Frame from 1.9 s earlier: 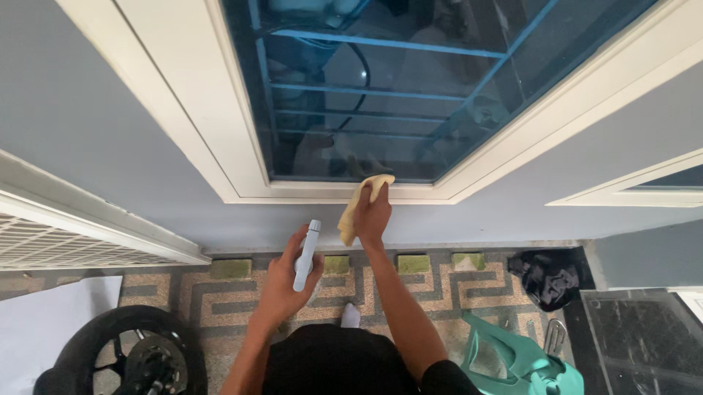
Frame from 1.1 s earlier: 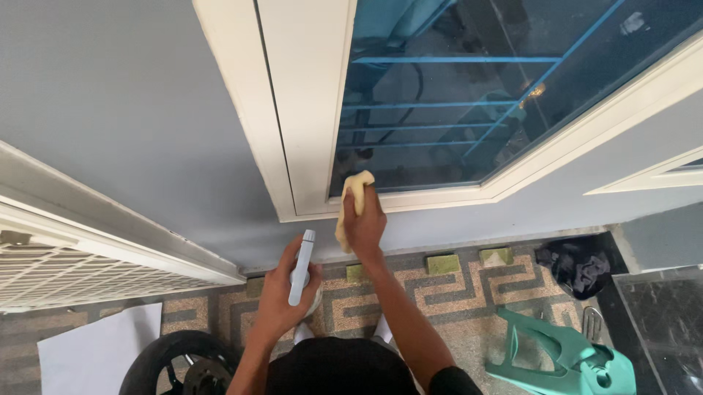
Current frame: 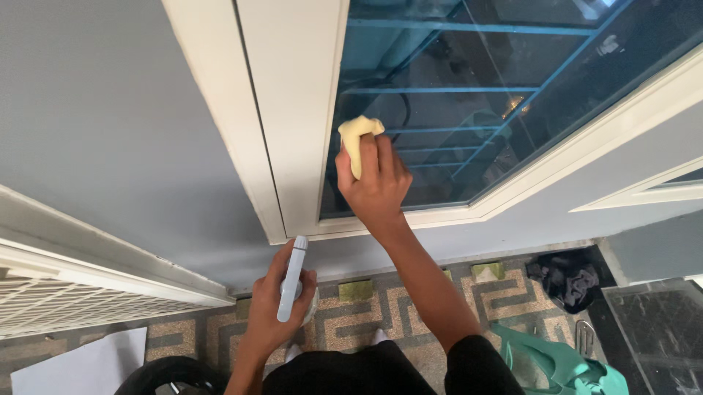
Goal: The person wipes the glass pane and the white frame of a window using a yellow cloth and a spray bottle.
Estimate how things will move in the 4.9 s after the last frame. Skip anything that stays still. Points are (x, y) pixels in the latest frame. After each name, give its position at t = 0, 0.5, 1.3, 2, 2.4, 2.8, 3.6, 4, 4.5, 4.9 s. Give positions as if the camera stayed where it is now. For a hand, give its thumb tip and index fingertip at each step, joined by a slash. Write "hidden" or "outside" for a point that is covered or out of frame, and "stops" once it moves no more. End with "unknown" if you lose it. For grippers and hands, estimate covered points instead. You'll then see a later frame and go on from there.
yellow cloth: (354, 140) (414, 163) (529, 202) (420, 164) (433, 156) (507, 176) (518, 146) (407, 150) (336, 141) (372, 135)
spray bottle with pale gray trigger head: (293, 283) (331, 281) (426, 283) (390, 287) (364, 285) (385, 287) (399, 290) (351, 290) (309, 286) (317, 287)
left hand: (312, 277)/(296, 236) (349, 275)/(335, 238) (438, 271)/(422, 241) (405, 273)/(389, 245) (380, 273)/(366, 244) (402, 273)/(387, 244) (415, 274)/(402, 248) (368, 273)/(354, 247) (326, 271)/(314, 243) (334, 275)/(323, 244)
right hand: (347, 141)/(363, 132) (409, 165)/(423, 157) (521, 196)/(531, 192) (416, 176)/(434, 160) (430, 163)/(446, 151) (500, 172)/(516, 167) (509, 138)/(521, 135) (396, 147)/(410, 145) (330, 145)/(344, 135) (366, 144)/(383, 144)

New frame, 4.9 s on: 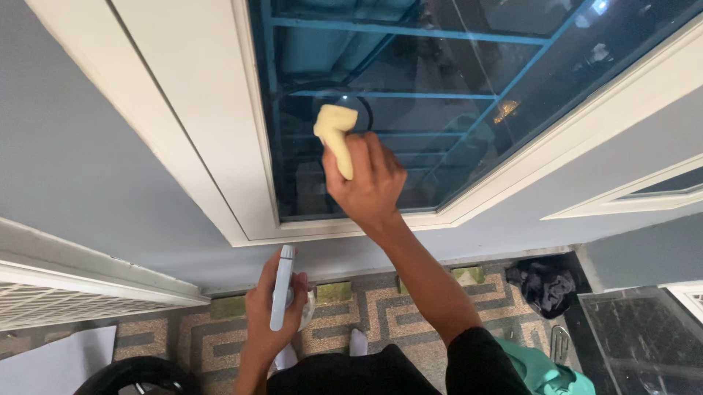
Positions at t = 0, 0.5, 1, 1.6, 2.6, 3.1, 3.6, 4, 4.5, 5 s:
yellow cloth: (335, 134) (485, 128) (503, 170) (429, 189) (293, 175) (287, 111) (338, 163) (426, 177) (475, 188) (551, 134)
spray bottle with pale gray trigger head: (283, 292) (345, 292) (394, 295) (366, 297) (262, 296) (255, 298) (267, 296) (315, 292) (373, 294) (389, 294)
left hand: (302, 278)/(290, 247) (362, 277)/(351, 246) (409, 283)/(394, 253) (382, 282)/(367, 253) (285, 282)/(269, 249) (278, 283)/(267, 250) (289, 282)/(277, 250) (334, 280)/(322, 248) (388, 280)/(373, 251) (404, 278)/(391, 252)
right hand: (330, 143)/(346, 143) (475, 124)/(491, 127) (496, 161)/(508, 165) (420, 180)/(429, 177) (285, 178)/(298, 171) (278, 120)/(295, 115) (334, 169)/(347, 165) (419, 176)/(432, 176) (468, 184)/(481, 182) (544, 128)/(559, 129)

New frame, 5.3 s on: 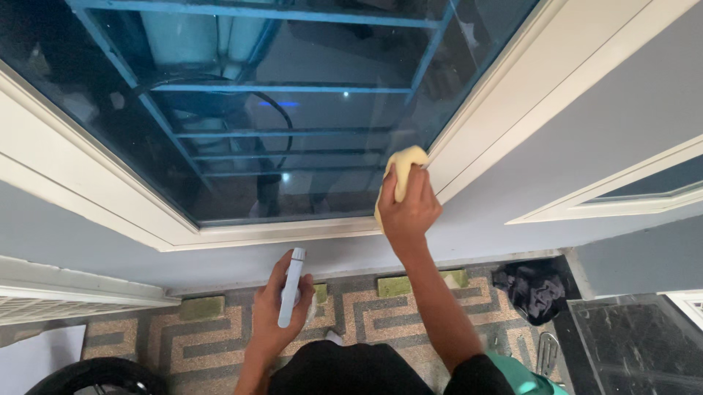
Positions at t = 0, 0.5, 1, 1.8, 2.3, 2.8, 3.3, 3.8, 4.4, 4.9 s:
yellow cloth: (401, 173) (377, 205) (347, 229) (248, 235) (198, 228) (239, 222) (304, 219) (339, 221) (292, 230) (226, 224)
spray bottle with pale gray trigger head: (292, 292) (314, 296) (288, 303) (162, 303) (149, 304) (166, 307) (230, 305) (260, 305) (217, 303) (162, 291)
left hand: (308, 279)/(296, 250) (329, 286)/(313, 261) (306, 293)/(286, 269) (186, 292)/(171, 264) (171, 293)/(158, 265) (187, 296)/(174, 267) (251, 294)/(235, 265) (280, 297)/(264, 268) (236, 294)/(220, 265) (184, 280)/(170, 252)
right hand: (395, 165)/(407, 167) (371, 205)/(381, 203) (354, 214)/(360, 213) (257, 221)/(264, 221) (191, 224)/(200, 228) (240, 227)/(244, 220) (304, 222)/(310, 218) (337, 218)/(345, 216) (295, 215)/(301, 215) (219, 217)/(226, 215)

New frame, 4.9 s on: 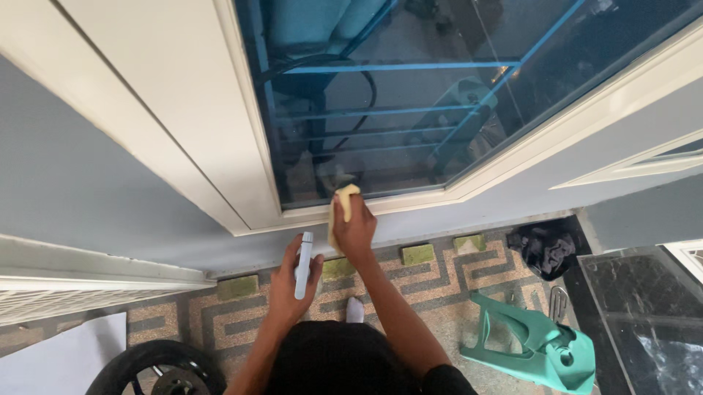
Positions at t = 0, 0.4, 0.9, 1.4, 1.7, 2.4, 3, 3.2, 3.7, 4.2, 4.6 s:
yellow cloth: (343, 204) (305, 200) (312, 189) (328, 130) (335, 100) (324, 154) (389, 92) (440, 100) (494, 127) (556, 99) (596, 86)
spray bottle with pale gray trigger head: (303, 270) (285, 271) (272, 276) (271, 275) (275, 272) (295, 267) (309, 265) (317, 263) (367, 260) (403, 261) (428, 250)
left hand: (321, 259)/(302, 234) (301, 258)/(283, 236) (288, 261)/(269, 239) (287, 259)/(267, 236) (292, 256)/(272, 233) (310, 253)/(292, 230) (324, 252)/(307, 228) (333, 250)/(315, 225) (383, 247)/(365, 221) (416, 246)/(401, 222) (441, 235)/(424, 206)
right hand: (337, 198)/(342, 196) (298, 200)/(308, 198) (304, 184)/(310, 185) (318, 123)/(327, 119) (322, 93)/(339, 89) (320, 159)/(331, 152) (385, 96)/(397, 91) (432, 97)/(447, 95) (488, 120)/(500, 121) (552, 85)/(562, 86) (589, 74)/(598, 81)

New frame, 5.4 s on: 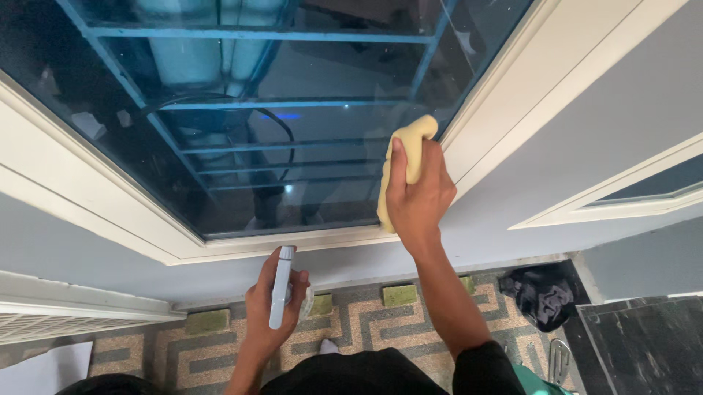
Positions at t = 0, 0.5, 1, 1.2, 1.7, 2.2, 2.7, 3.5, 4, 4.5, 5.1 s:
yellow cloth: (408, 154) (326, 138) (182, 113) (143, 108) (203, 111) (333, 126) (408, 134) (353, 122) (174, 106) (102, 94) (318, 104)
spray bottle with pale gray trigger head: (283, 291) (237, 288) (167, 291) (157, 291) (174, 285) (232, 287) (266, 296) (225, 291) (159, 291) (148, 296) (204, 301)
left hand: (304, 275)/(288, 245) (259, 271)/(243, 241) (194, 274)/(176, 244) (185, 274)/(165, 242) (201, 272)/(184, 239) (255, 272)/(240, 242) (289, 281)/(273, 249) (247, 277)/(233, 246) (185, 277)/(172, 245) (176, 280)/(162, 250) (230, 286)/(216, 255)
right hand: (398, 143)/(409, 146) (313, 125)/(324, 124) (165, 110)/(182, 107) (132, 110)/(147, 110) (197, 120)/(210, 117) (323, 122)/(340, 128) (398, 123)/(431, 111) (347, 100)/(361, 96) (167, 106)/(173, 89) (118, 113)/(82, 73) (317, 111)/(318, 84)

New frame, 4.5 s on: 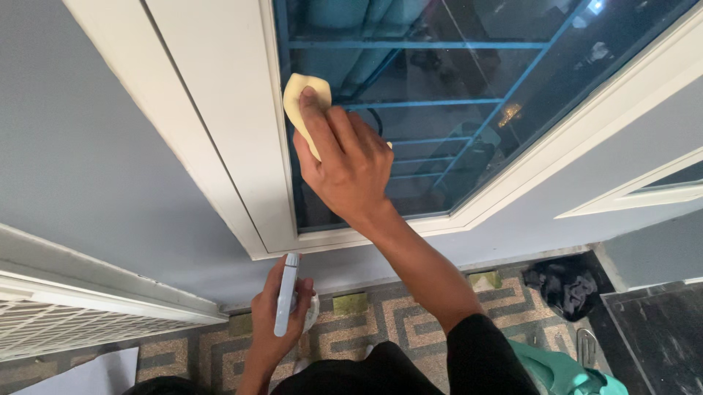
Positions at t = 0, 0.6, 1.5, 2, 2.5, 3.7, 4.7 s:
yellow cloth: (304, 108) (499, 107) (524, 154) (514, 128) (520, 148) (558, 126) (456, 224)
spray bottle with pale gray trigger head: (288, 298) (343, 300) (408, 298) (404, 297) (415, 293) (425, 290) (422, 295)
left hand: (309, 282)/(293, 254) (363, 285)/(348, 256) (425, 283)/(412, 256) (421, 283)/(405, 254) (431, 278)/(417, 248) (438, 273)/(421, 247) (434, 283)/(417, 264)
right hand: (303, 125)/(305, 89) (490, 114)/(511, 88) (515, 154)/(532, 144) (504, 134)/(526, 112) (512, 148)/(531, 133) (551, 120)/(574, 111) (451, 224)/(458, 218)

